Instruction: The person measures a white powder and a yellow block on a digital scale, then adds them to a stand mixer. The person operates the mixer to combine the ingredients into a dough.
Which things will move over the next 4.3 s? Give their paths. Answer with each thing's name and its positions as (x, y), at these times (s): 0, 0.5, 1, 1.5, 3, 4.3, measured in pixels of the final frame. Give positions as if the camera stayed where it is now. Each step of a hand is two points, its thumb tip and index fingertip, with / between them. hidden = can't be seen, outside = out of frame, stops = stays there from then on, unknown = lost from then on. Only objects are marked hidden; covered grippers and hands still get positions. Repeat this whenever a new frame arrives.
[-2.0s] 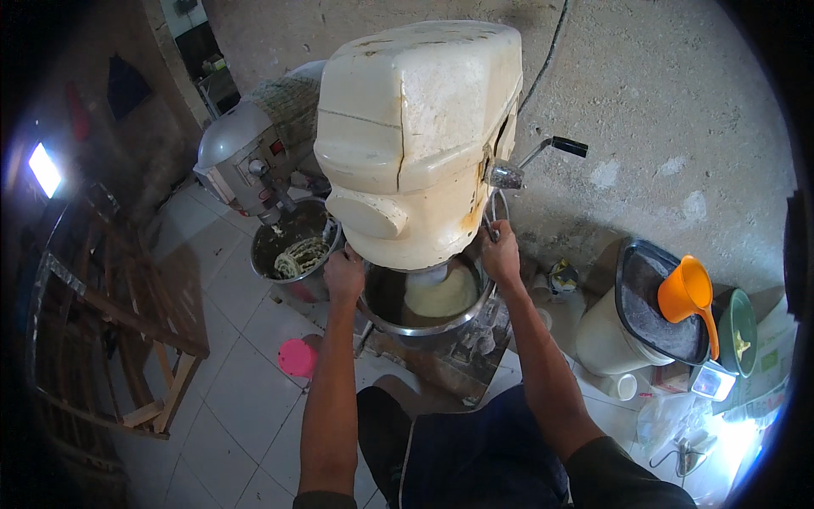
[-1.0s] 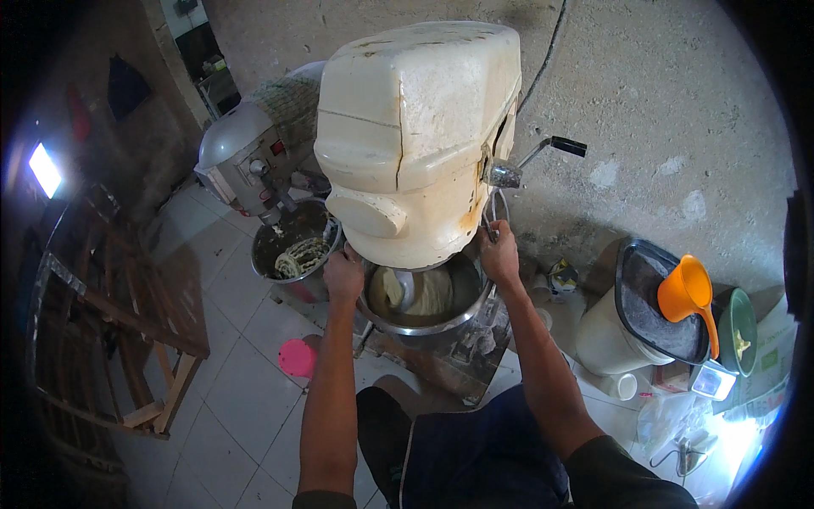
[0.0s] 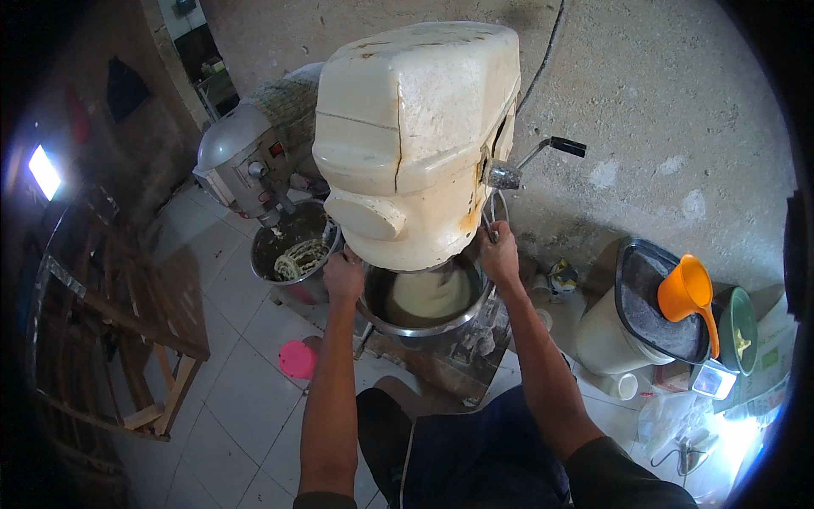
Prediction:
right hand: (480, 229)/(492, 228) (480, 230)/(491, 228) (480, 231)/(491, 228) (481, 231)/(491, 228) (504, 324)/(501, 327) (516, 150)/(513, 114)

